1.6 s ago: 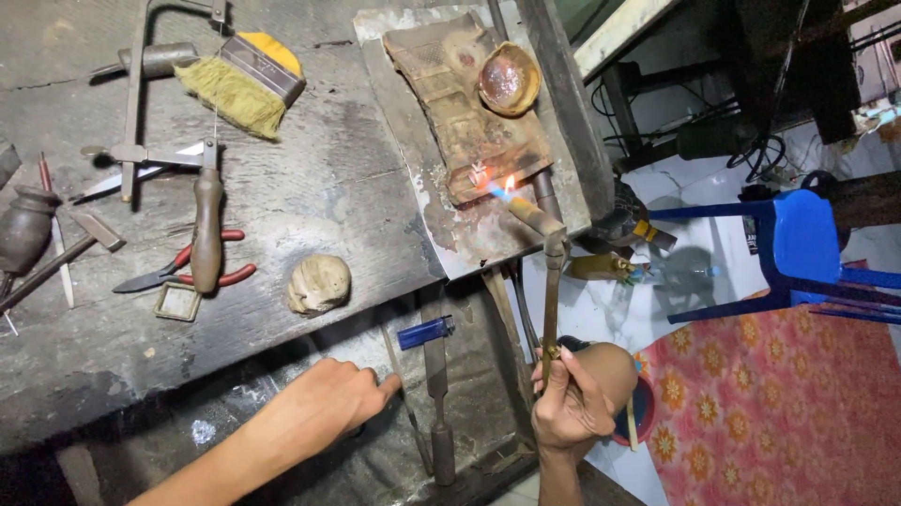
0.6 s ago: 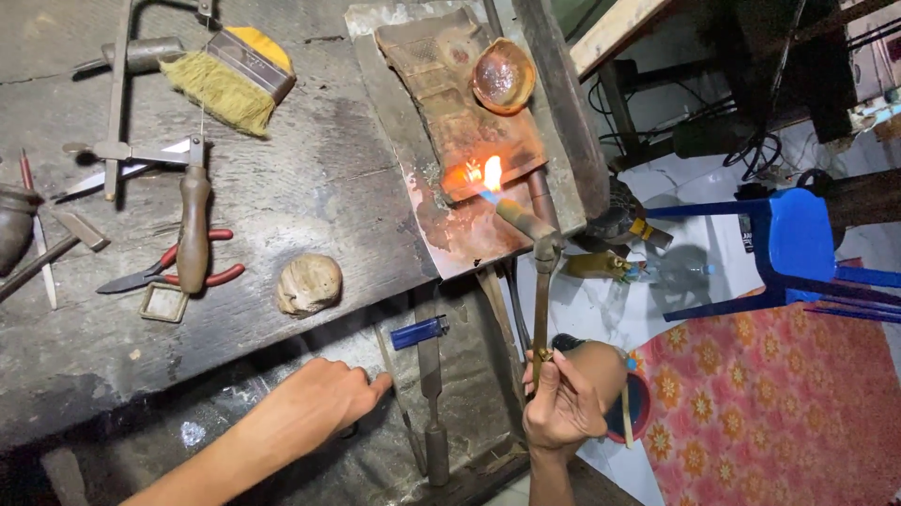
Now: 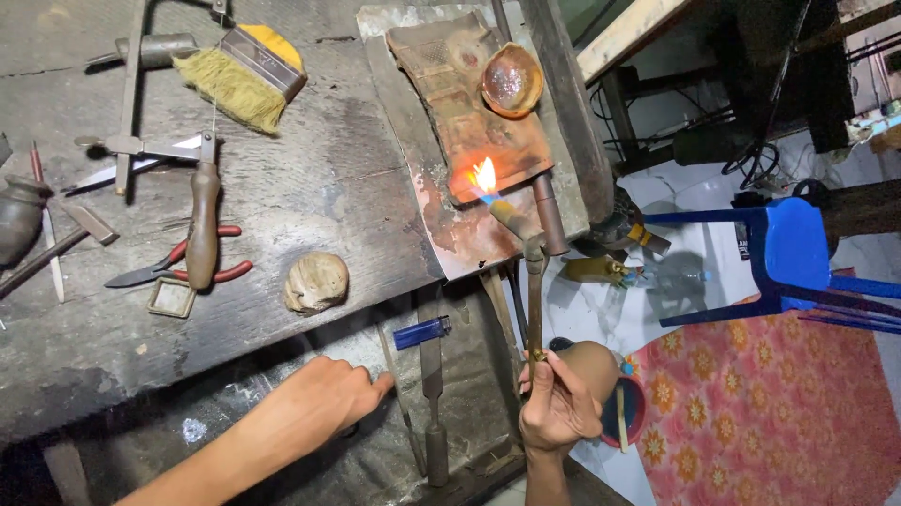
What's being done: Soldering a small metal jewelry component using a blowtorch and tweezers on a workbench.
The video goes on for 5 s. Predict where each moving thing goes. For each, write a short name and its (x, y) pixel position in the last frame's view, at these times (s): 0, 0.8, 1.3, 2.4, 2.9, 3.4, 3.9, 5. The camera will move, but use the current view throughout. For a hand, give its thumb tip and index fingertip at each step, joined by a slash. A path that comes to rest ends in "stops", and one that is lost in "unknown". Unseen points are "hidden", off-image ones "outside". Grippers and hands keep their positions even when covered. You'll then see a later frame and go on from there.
brass blowtorch: (535, 292) (548, 276) (560, 272) (555, 285) (561, 276) stops
right hand: (542, 361)/(549, 355) (556, 349)/(563, 341) (571, 344)/(577, 336) (562, 356)/(573, 349) (570, 349)/(577, 343) (574, 339)/(579, 331) (576, 346)/(582, 339) (574, 346)/(579, 338)

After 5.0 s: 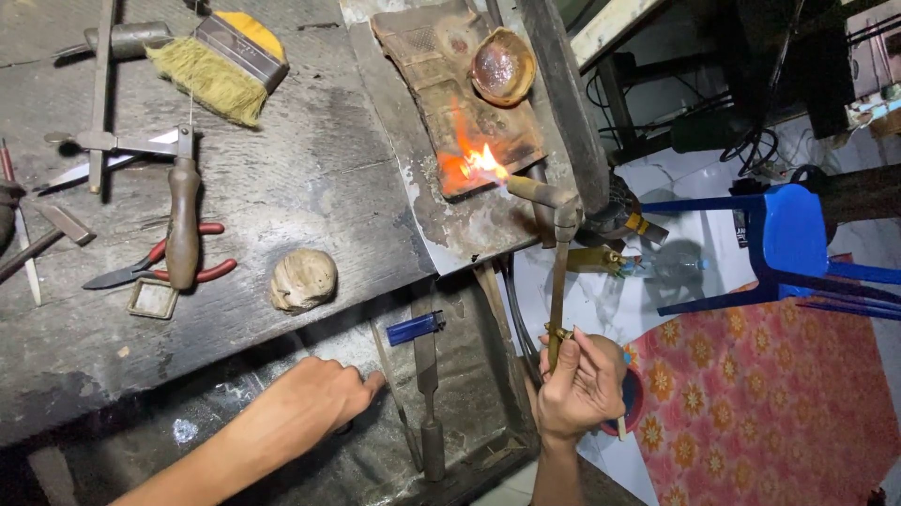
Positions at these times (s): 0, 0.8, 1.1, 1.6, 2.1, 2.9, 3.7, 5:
brass blowtorch: (560, 264) (559, 261) (563, 262) (552, 266) (544, 266) (538, 260) (547, 263) (572, 64)
right hand: (570, 340)/(575, 333) (569, 337)/(573, 328) (570, 337)/(575, 328) (560, 342)/(566, 333) (553, 342)/(561, 332) (551, 336)/(558, 327) (563, 322)/(570, 326) (513, 52)/(517, 28)

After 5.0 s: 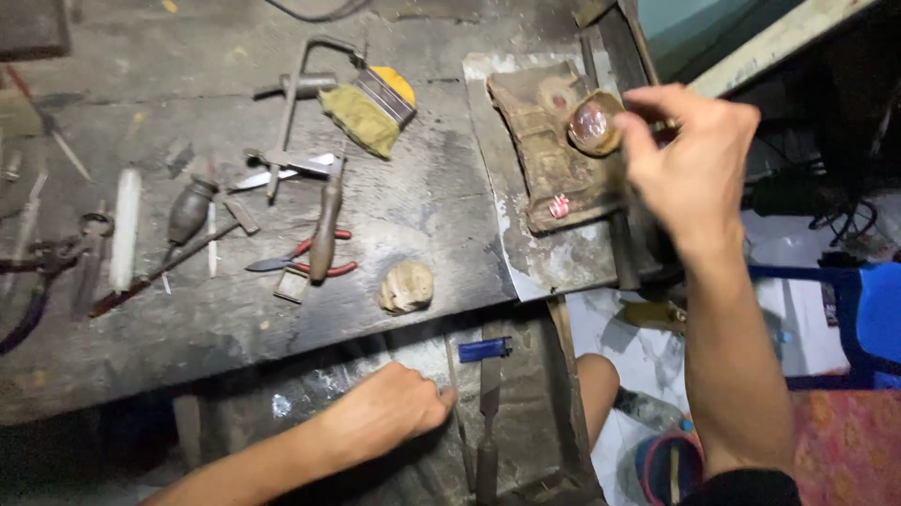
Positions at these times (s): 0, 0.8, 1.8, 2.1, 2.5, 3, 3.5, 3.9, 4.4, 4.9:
small metal ring: (559, 207) (559, 207) (559, 207) (559, 209) (557, 212) (556, 211) (556, 211) (560, 212) (575, 204) (568, 165)
steel tweezers: (284, 171) (284, 171) (597, 254) (595, 238) (590, 238) (582, 241) (577, 243) (575, 245) (586, 239) (568, 196)
left hand: (418, 396)/(432, 398) (431, 417)/(435, 421) (416, 418)/(434, 413) (405, 411)/(437, 401) (411, 407)/(437, 400) (411, 406)/(434, 399) (417, 406)/(436, 400) (419, 408)/(434, 401) (419, 408)/(431, 407) (424, 404)/(429, 409)
right hand: (616, 117)/(622, 97) (239, 192)/(246, 206) (592, 256)/(593, 245) (601, 242)/(600, 235) (589, 238)/(590, 229) (584, 244)/(584, 236) (583, 246)/(582, 240) (585, 253)/(584, 247) (591, 249)/(594, 245) (570, 204)/(573, 207)

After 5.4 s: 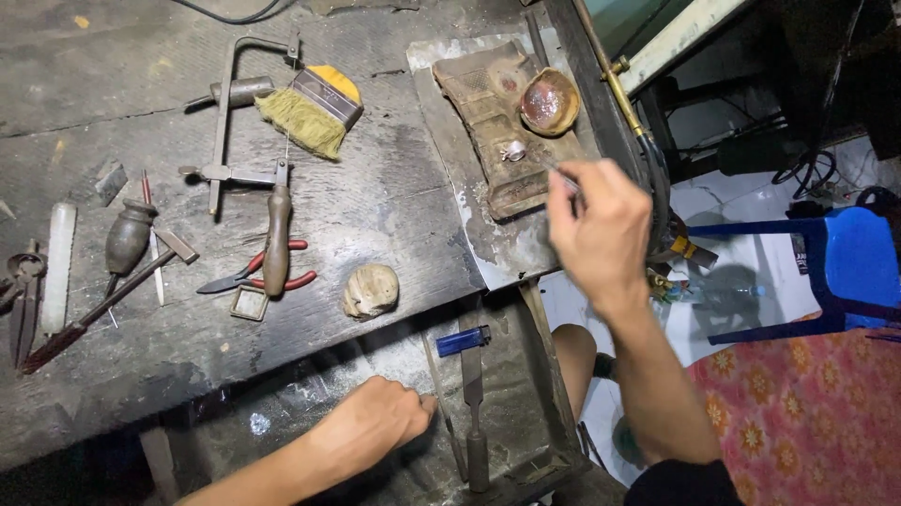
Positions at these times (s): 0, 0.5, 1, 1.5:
steel tweezers: (563, 174) (561, 169) (567, 147) (571, 162)
right hand: (552, 176)/(558, 165) (560, 167)/(565, 163) (568, 149)/(571, 139) (573, 165)/(576, 158)

